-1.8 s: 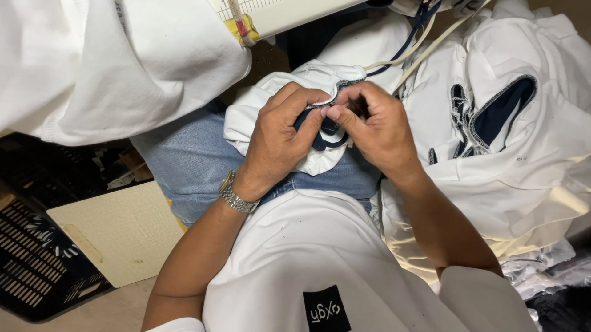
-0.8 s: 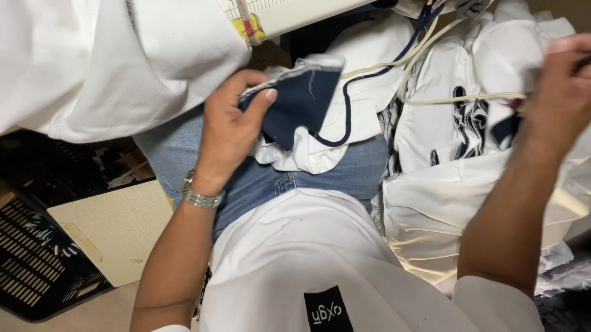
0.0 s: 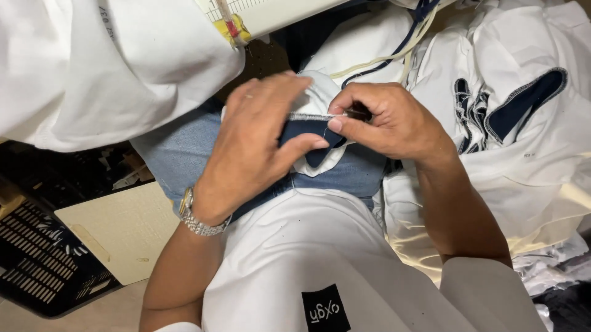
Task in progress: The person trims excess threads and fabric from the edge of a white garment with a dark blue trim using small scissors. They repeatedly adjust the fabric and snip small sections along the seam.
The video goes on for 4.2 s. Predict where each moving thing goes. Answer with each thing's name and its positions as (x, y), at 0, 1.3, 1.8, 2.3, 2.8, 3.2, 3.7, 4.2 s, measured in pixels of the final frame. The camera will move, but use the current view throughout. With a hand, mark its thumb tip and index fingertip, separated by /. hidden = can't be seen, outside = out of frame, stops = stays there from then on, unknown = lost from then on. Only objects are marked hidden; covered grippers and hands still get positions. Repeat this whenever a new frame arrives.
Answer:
white garment with navy trim: (312, 122) (301, 124) (302, 124) (302, 123) (302, 126) (298, 118) (306, 127) (307, 127)
small thread snips with blue handle and cord: (358, 113) (333, 122) (333, 120) (331, 116) (333, 114) (341, 123) (345, 120) (344, 119)
left hand: (328, 141)/(309, 81) (301, 98)/(314, 90) (302, 97)/(316, 88) (298, 100)/(310, 90) (307, 105)/(315, 93) (310, 111)/(321, 102) (314, 104)/(321, 96) (318, 103)/(323, 96)
right hand: (329, 121)/(331, 118) (321, 121)/(315, 118) (321, 118)/(315, 116) (318, 115)/(312, 117) (320, 115)/(318, 122) (318, 120)/(327, 128) (334, 121)/(329, 129) (332, 119)/(328, 124)

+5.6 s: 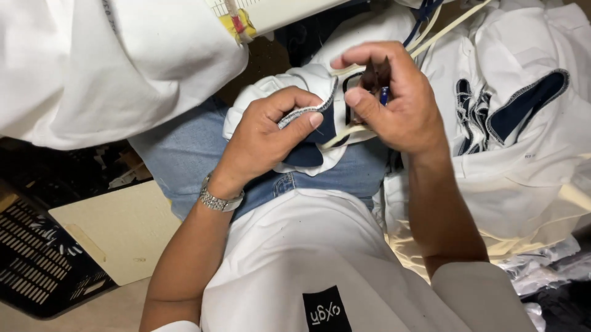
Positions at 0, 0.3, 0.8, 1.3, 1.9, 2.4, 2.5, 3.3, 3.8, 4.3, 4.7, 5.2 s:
white garment with navy trim: (307, 120) (315, 123) (323, 120) (315, 120) (315, 120) (317, 121) stops
small thread snips with blue handle and cord: (379, 83) (385, 101) (383, 105) (390, 103) (352, 121) stops
left hand: (318, 116)/(320, 108) (310, 113)/(308, 121) (329, 121)/(330, 114) (313, 102)/(323, 101) (316, 102)/(327, 99) (319, 102)/(328, 98) (320, 103)/(328, 99) (314, 104)/(326, 100) stops
right hand: (346, 91)/(350, 57) (349, 111)/(359, 97) (351, 112)/(358, 91) (374, 102)/(364, 91) (338, 126)/(341, 127) (341, 122)/(342, 124) (339, 122)/(342, 125) (336, 124)/(342, 126) (337, 122)/(341, 125) stops

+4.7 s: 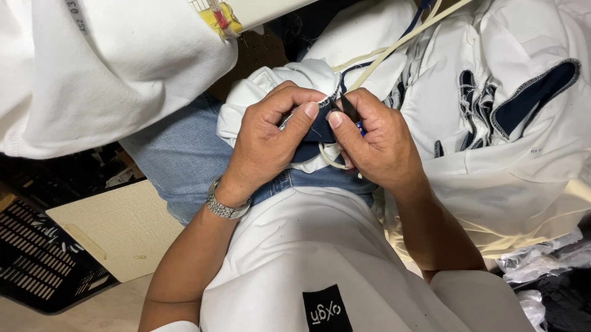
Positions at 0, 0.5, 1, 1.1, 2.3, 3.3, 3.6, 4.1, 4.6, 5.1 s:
white garment with navy trim: (315, 122) (315, 122) (305, 89) (304, 90) (309, 115) (302, 112) (305, 112) (306, 109) stops
small thread snips with blue handle and cord: (351, 113) (350, 114) (335, 110) (335, 106) (389, 77) (340, 106) (341, 106) stops
left hand: (315, 106)/(325, 100) (312, 105)/(325, 99) (318, 115)/(325, 106) (316, 118)/(324, 107) (305, 105)/(316, 96) (304, 93)/(316, 91) (309, 97)/(316, 95) (306, 97)/(313, 93) (307, 96)/(315, 92) (310, 97)/(318, 93)
right hand: (333, 114)/(339, 125) (333, 117)/(336, 124) (329, 112)/(330, 134) (332, 108)/(328, 131) (385, 81)/(370, 63) (326, 108)/(323, 114) (326, 107)/(324, 115) (324, 104)/(328, 114) stops

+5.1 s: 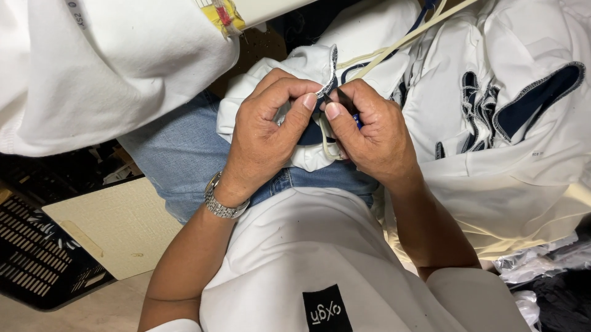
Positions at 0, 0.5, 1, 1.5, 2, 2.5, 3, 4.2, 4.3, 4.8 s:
white garment with navy trim: (313, 109) (315, 101) (315, 104) (315, 107) (316, 108) (315, 111) (315, 118) (315, 94) (303, 100) (318, 121)
small thread snips with blue handle and cord: (347, 105) (344, 116) (335, 131) (355, 82) (358, 82) (374, 78) (358, 92) (489, 86) (524, 74) (418, 89)
left hand: (312, 97)/(320, 92) (314, 109)/(324, 101) (317, 106)/(317, 101) (309, 140)/(308, 147) (318, 172)/(305, 177) (275, 124)/(275, 134) (325, 111)/(322, 117) (316, 99)/(330, 87) (300, 80)/(297, 79) (305, 112)/(311, 113)
right hand: (331, 104)/(334, 111) (324, 115)/(336, 123) (323, 141)/(333, 142) (323, 102)/(332, 86) (326, 98)/(335, 89) (341, 86)/(345, 81) (333, 109)/(332, 78) (457, 61)/(457, 78) (493, 43)/(492, 64) (376, 83)/(375, 93)

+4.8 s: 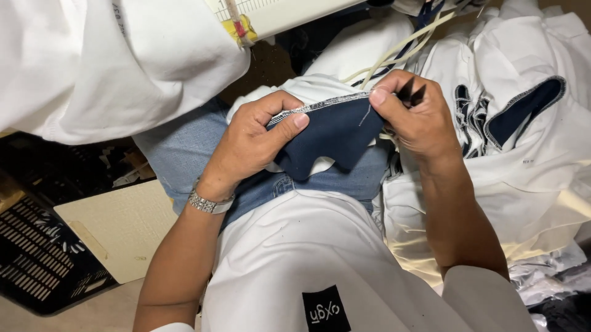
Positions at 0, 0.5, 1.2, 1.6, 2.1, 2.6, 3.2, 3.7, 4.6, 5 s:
white garment with navy trim: (319, 124) (326, 120) (325, 118) (325, 114) (324, 115) (321, 110) (325, 102) (323, 108) stops
small thread snips with blue handle and cord: (410, 96) (407, 105) (378, 125) (355, 128) (352, 127) (349, 124) (357, 123) (385, 122) (398, 119) (380, 112)
left hand: (307, 115)/(312, 116) (331, 135)/(325, 101) (325, 108)/(337, 103) (328, 104)/(336, 99) (328, 105)/(336, 101) (328, 109)/(333, 105) (329, 110)/(337, 100) (326, 105)/(330, 98) (322, 108)/(323, 99) (329, 115)/(330, 106)
right hand: (371, 91)/(371, 100) (371, 101)/(374, 110) (369, 125)/(358, 116) (342, 124)/(339, 128) (339, 125)/(335, 127) (335, 121)/(337, 129) (337, 116)/(347, 128) (350, 129)/(356, 105) (365, 112)/(369, 101) (354, 100)/(358, 105)

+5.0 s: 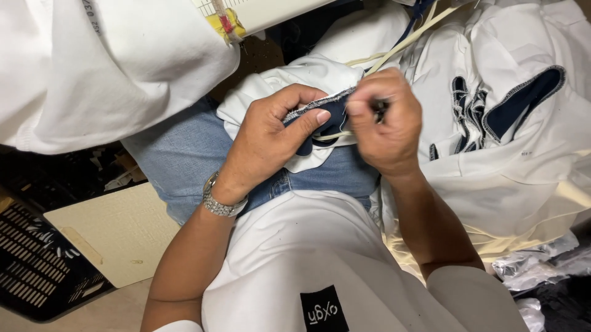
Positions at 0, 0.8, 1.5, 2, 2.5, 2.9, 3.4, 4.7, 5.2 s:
small thread snips with blue handle and cord: (380, 109) (366, 123) (342, 115) (342, 115) (345, 119) (349, 107) (348, 103) (347, 117) hidden
left hand: (326, 113)/(327, 104) (318, 109)/(318, 97) (317, 106)/(323, 97) (317, 106)/(323, 98) (318, 110)/(324, 103) (313, 99)/(323, 96) (306, 98)/(318, 98) (315, 101)/(323, 98) (310, 101)/(323, 92)
right hand: (352, 97)/(357, 102) (348, 119)/(350, 118) (332, 116)/(328, 121) (333, 117)/(328, 121) (329, 118)/(333, 121) (331, 105)/(337, 115) (332, 101)/(336, 113) (326, 111)/(335, 123) (303, 193)/(304, 187)

